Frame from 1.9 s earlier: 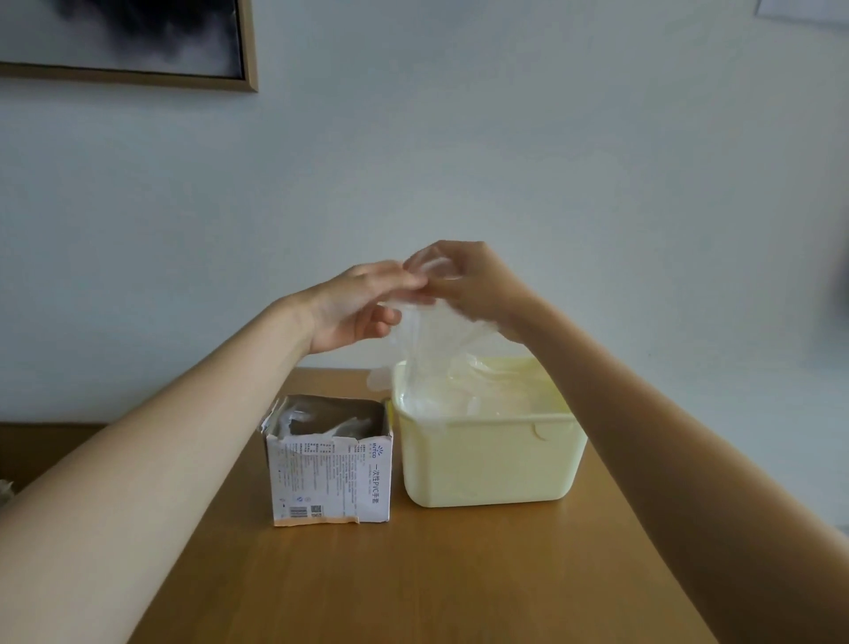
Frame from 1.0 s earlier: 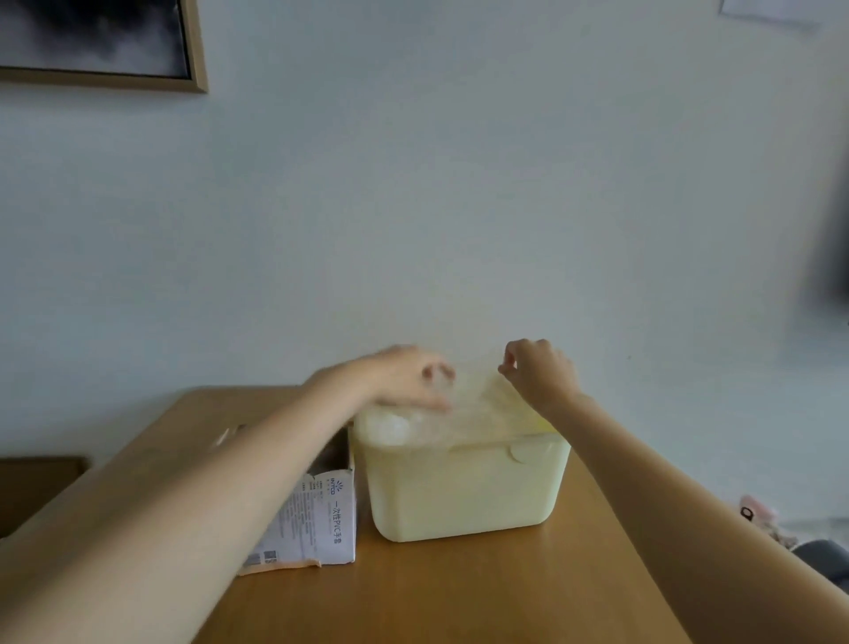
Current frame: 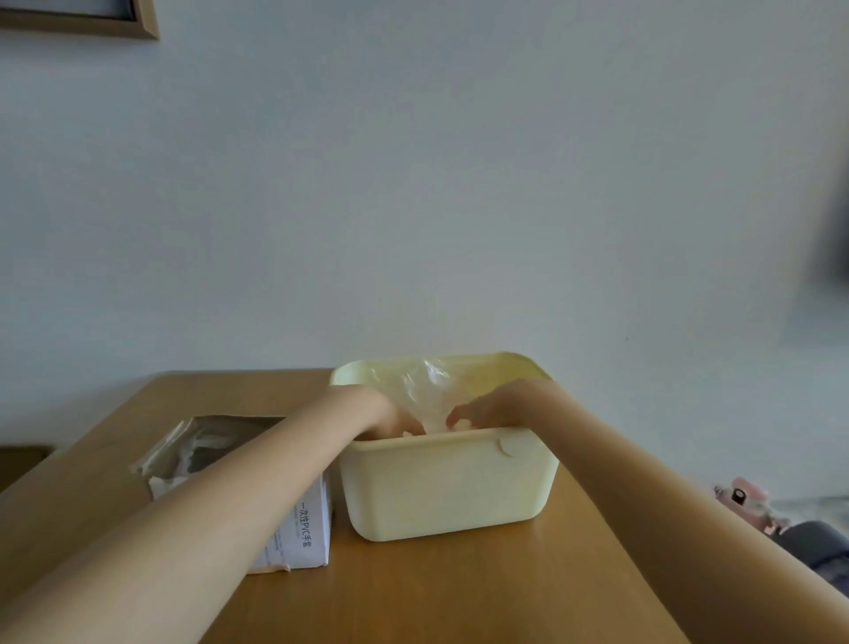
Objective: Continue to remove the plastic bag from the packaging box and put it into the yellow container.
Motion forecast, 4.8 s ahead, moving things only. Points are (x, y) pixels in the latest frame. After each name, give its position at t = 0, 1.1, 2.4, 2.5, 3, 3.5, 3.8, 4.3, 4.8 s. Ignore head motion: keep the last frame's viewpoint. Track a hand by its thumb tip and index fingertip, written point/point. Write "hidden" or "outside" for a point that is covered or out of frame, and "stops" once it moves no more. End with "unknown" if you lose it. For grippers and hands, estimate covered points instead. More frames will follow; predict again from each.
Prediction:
clear plastic glove: hidden hidden (289, 354) (295, 344) (336, 305) (356, 377) (369, 342) (447, 388) (440, 400)
left hand: (405, 434)/(423, 428) (221, 435)/(236, 427) (275, 306)/(273, 301) (271, 294)/(269, 288) (224, 311)/(206, 303) (359, 329)/(361, 331) (265, 316)/(256, 330) (407, 432)/(421, 409) (402, 404)/(423, 401)
right hand: (445, 446)/(451, 430) (229, 438)/(229, 439) (326, 274)/(344, 276) (335, 278)/(347, 306) (422, 278)/(428, 277) (343, 277)/(331, 289) (467, 296)/(451, 294) (482, 334)/(482, 307) (461, 439)/(449, 375)

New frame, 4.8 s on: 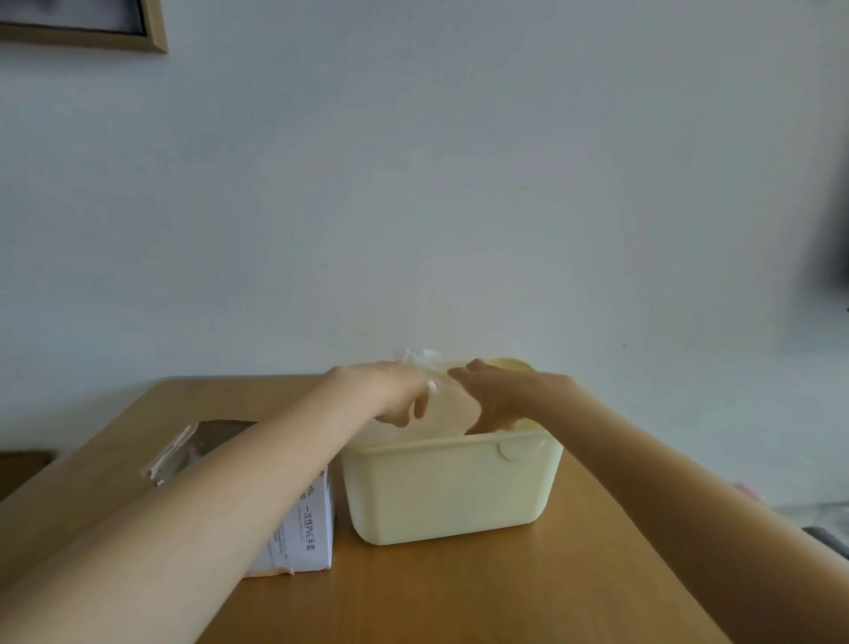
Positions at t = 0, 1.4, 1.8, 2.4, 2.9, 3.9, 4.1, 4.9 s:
clear plastic glove: hidden hidden hidden (270, 429) (271, 339) (337, 355) (357, 365) (460, 399)
left hand: (404, 409)/(424, 407) (334, 376)/(350, 379) (264, 464)/(256, 466) (265, 447)/(267, 439) (218, 366)/(286, 340) (327, 307)/(329, 284) (360, 324)/(363, 322) (429, 424)/(427, 405)
right hand: (462, 443)/(450, 381) (407, 415)/(405, 403) (306, 401)/(299, 406) (265, 406)/(272, 404) (352, 313)/(346, 309) (369, 310)/(330, 308) (326, 298)/(317, 309) (502, 358)/(501, 337)

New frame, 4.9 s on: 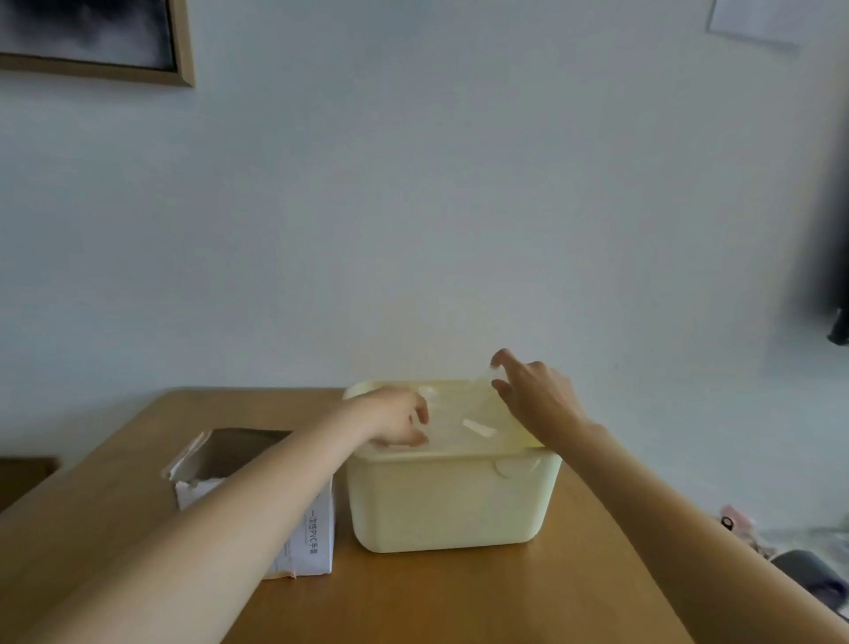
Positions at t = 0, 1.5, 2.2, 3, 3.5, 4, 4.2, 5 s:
clear plastic glove: hidden hidden (291, 449) (337, 341) (385, 317) (411, 379) (428, 358) (410, 381)
left hand: (428, 437)/(426, 419) (244, 429)/(252, 432) (279, 452)/(275, 454) (308, 415)/(306, 367) (332, 307)/(325, 312) (426, 338)/(429, 338) (377, 305)/(383, 292) (334, 338)/(323, 349)
right hand: (498, 376)/(497, 357) (286, 440)/(261, 441) (299, 427)/(301, 429) (396, 316)/(405, 307) (424, 365)/(427, 336) (362, 289)/(377, 326) (422, 303)/(417, 307) (490, 326)/(480, 324)

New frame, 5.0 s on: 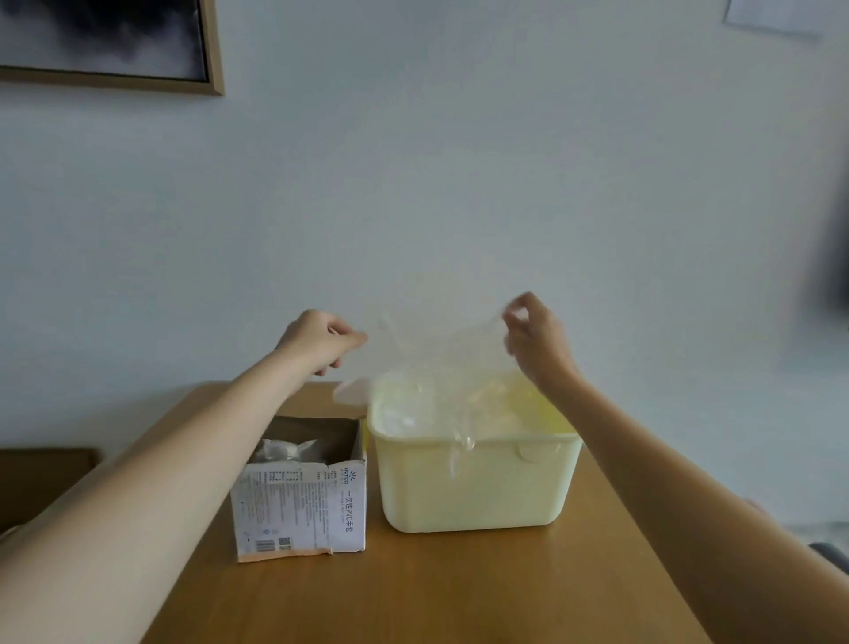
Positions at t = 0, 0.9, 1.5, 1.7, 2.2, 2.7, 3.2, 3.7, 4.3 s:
clear plastic glove: (435, 372) (465, 412) (464, 417) hidden hidden hidden hidden hidden hidden
clear plastic glove: hidden hidden hidden hidden hidden (302, 434) (318, 428) (372, 370) (386, 353)
left hand: (364, 332)/(353, 342) (424, 444)/(443, 418) (417, 445)/(441, 431) (423, 408)/(443, 386) (282, 408)/(304, 409) (310, 437)/(300, 434) (336, 414)/(333, 418) (347, 368)/(350, 342) (348, 307)/(347, 309)
right hand: (511, 319)/(501, 318) (491, 392)/(478, 360) (499, 444)/(504, 431) (494, 440)/(495, 408) (306, 428)/(304, 428) (314, 403)/(310, 422) (341, 400)/(336, 401) (406, 339)/(404, 323) (385, 328)/(371, 349)

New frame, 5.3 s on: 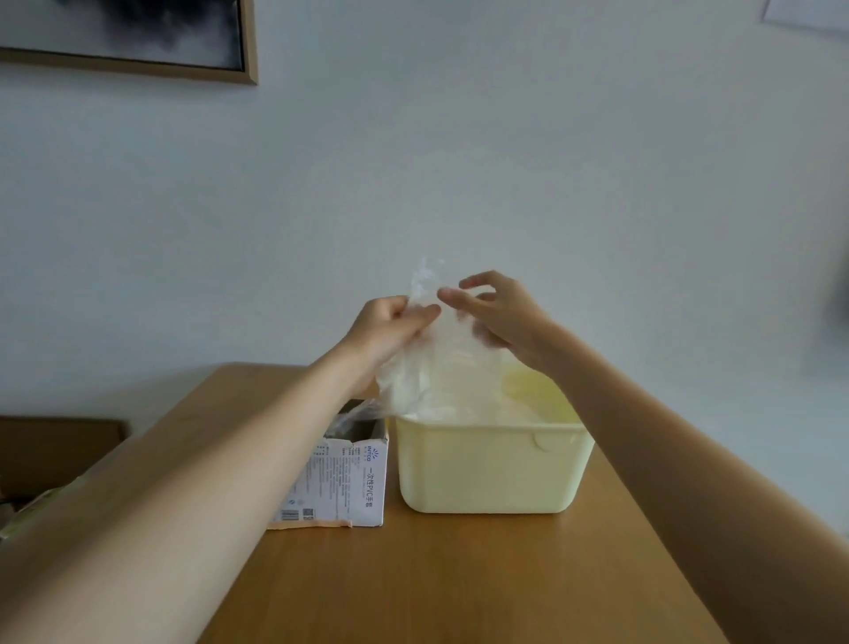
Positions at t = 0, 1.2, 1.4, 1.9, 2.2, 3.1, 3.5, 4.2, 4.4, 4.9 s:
clear plastic glove: (435, 356) (491, 394) (482, 404) hidden hidden hidden hidden hidden hidden hidden
clear plastic glove: hidden hidden hidden hidden hidden (325, 408) (328, 404) (393, 335) (382, 331) (381, 324)
left hand: (444, 301)/(428, 324) (439, 416)/(460, 392) (450, 427)/(465, 394) (453, 414)/(461, 397) (389, 367)/(396, 366) (340, 396)/(315, 396) (349, 387)/(338, 386) (368, 347)/(368, 332) (376, 307)/(375, 318) (334, 298)/(340, 313)
right hand: (438, 291)/(453, 292) (528, 378)/(534, 351) (488, 428)/(477, 386) (510, 435)/(495, 410) (432, 382)/(435, 382) (336, 377)/(344, 394) (351, 387)/(338, 403) (431, 338)/(415, 336) (425, 347)/(410, 346) (409, 355)/(421, 331)

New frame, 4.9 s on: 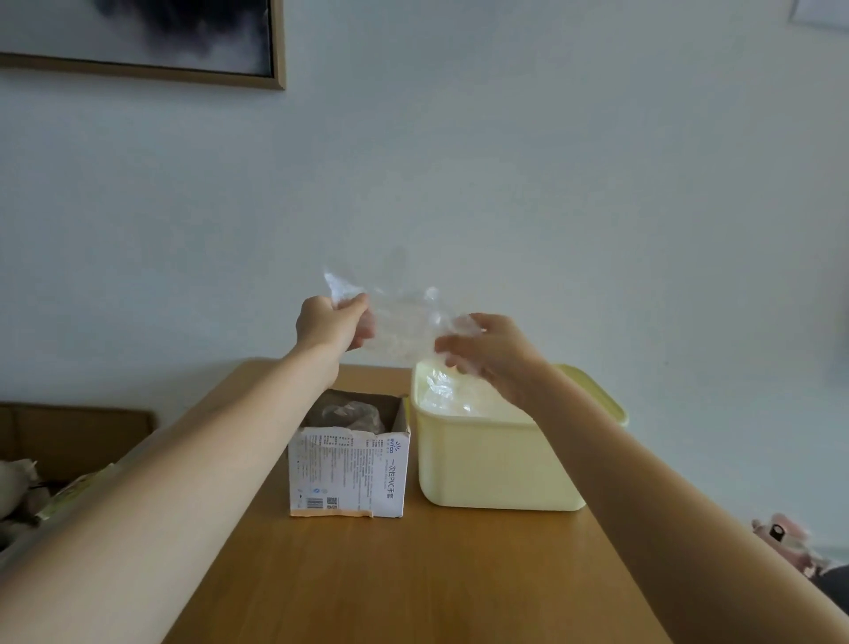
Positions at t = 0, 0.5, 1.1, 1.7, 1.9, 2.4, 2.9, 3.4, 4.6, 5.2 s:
clear plastic glove: (405, 321) (413, 325) (410, 368) (429, 349) (434, 357) (464, 347) (517, 390) (497, 397) hidden hidden
left hand: (359, 296)/(365, 310) (360, 317)/(372, 325) (449, 320)/(450, 282) (355, 274)/(342, 258) (443, 315)/(430, 276) (391, 321)/(383, 339) (485, 421)/(489, 393) (454, 423)/(461, 405) (349, 386)/(362, 390) (364, 392)/(350, 392)
right hand: (432, 351)/(443, 329) (492, 287)/(474, 322) (431, 296)/(462, 326) (483, 306)/(474, 321) (462, 303)/(452, 320) (555, 330)/(538, 338) (578, 375)/(573, 386) (510, 425)/(497, 377) (358, 391)/(374, 382) (381, 374)/(397, 369)

